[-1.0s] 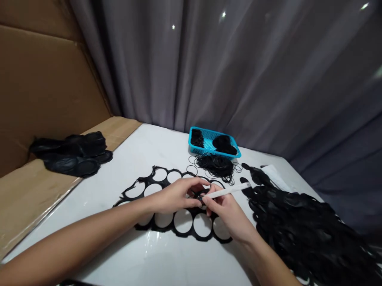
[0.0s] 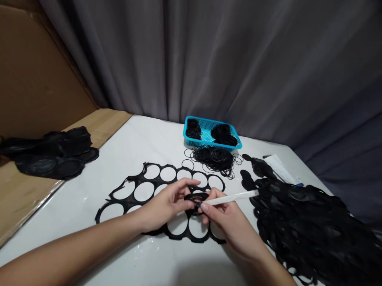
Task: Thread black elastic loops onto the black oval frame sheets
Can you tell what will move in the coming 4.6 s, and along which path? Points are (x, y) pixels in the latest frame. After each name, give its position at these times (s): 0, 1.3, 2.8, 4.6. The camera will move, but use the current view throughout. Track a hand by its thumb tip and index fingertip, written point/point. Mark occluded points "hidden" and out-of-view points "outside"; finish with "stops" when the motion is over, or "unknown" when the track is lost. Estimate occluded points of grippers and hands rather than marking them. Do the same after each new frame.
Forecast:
white tweezers: (229, 199) (230, 188) (228, 189) (195, 188)
black frame sheet with empty holes: (164, 199) (164, 199) (164, 199) (165, 210)
left hand: (197, 203)/(199, 183) (188, 185)/(196, 177) (182, 177)/(196, 177) outside
right hand: (201, 202)/(208, 209) (215, 194)/(219, 192) (212, 197)/(216, 196) (179, 206)/(185, 206)

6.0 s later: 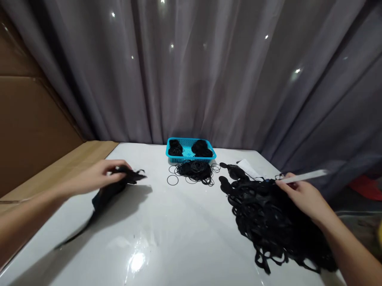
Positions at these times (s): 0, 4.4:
black oval sheet with thin membranes: (109, 195) (166, 226)
left hand: (129, 170)/(132, 173) (141, 188)/(145, 188)

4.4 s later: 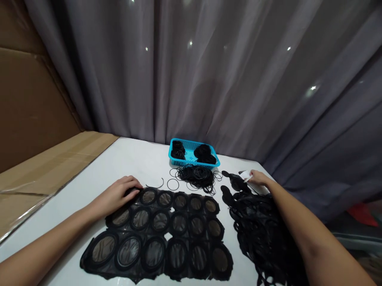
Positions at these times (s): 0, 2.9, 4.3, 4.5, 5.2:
white tweezers: hidden (229, 194) (238, 204) (237, 227) (235, 234)
black oval sheet with thin membranes: (161, 234) (162, 239) (153, 235) stops
left hand: (140, 190)/(143, 190) (147, 242)/(133, 252) (201, 252)/(213, 230) (200, 263)/(215, 239) (199, 262)/(217, 242)

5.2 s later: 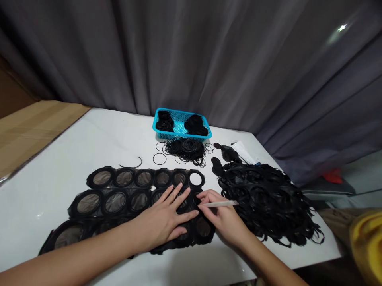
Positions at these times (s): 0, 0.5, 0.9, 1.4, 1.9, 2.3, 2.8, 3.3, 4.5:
white tweezers: (218, 204) (252, 201) (231, 231) (231, 234) (272, 208) (256, 203) (201, 197) (199, 199) (196, 207)
left hand: (183, 229)/(200, 212) (186, 247)/(202, 225) (183, 261)/(204, 241) (182, 262)/(203, 242) (181, 263)/(203, 244) (182, 262)/(197, 224) (165, 243)/(179, 215) stops
right hand: (202, 204)/(204, 212) (229, 195)/(227, 199) (208, 232)/(212, 240) (207, 234)/(210, 245) (249, 194)/(247, 198) (229, 194)/(230, 203) (183, 203)/(186, 211) (182, 203)/(186, 210) (180, 209)/(177, 215)

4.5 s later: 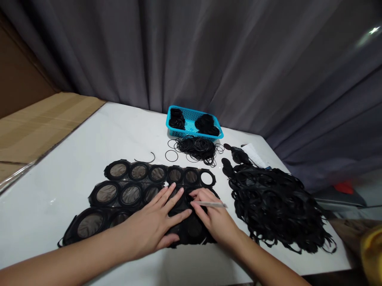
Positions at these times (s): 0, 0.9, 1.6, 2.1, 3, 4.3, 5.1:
white tweezers: (209, 204) (208, 174) (197, 192) (239, 192) (218, 227) (193, 224) (207, 210)
left hand: (176, 236)/(192, 212) (180, 211)/(188, 188) (179, 211)/(188, 188) (179, 241)/(195, 218) (172, 273)/(195, 244) outside/(167, 251) (141, 283)/(166, 252)
right hand: (193, 205)/(190, 210) (193, 178)/(197, 183) (189, 185)/(187, 187) (217, 189)/(217, 197) (199, 232)/(203, 241) (174, 234)/(173, 242) (196, 206)/(189, 208)

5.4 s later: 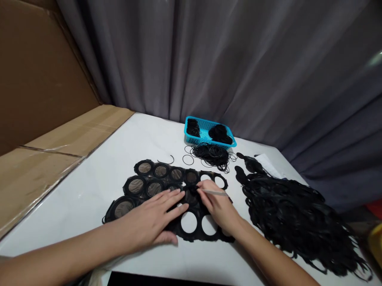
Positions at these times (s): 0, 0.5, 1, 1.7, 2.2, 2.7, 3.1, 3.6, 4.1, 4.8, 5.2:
white tweezers: (213, 192) (206, 190) (203, 190) (205, 172) (204, 177) (295, 185) (284, 176) (204, 172) (204, 171) (201, 187) (203, 160)
left hand: (177, 247)/(188, 210) (175, 231)/(189, 208) (172, 229)/(188, 208) (179, 203)/(188, 187) (178, 202)/(188, 186) (179, 198)/(187, 184) (179, 199)/(187, 184) (178, 202)/(187, 186) (179, 202)/(188, 186) (179, 201)/(188, 185) (171, 200)/(176, 177)
right hand: (202, 189)/(199, 193) (192, 196)/(196, 203) (199, 191)/(196, 196) (193, 175)/(194, 182) (194, 174)/(190, 178) (271, 184)/(272, 191) (252, 169)/(251, 173) (190, 176)/(194, 180) (191, 177)/(195, 180) (197, 178)/(193, 178) (190, 161)/(191, 166)

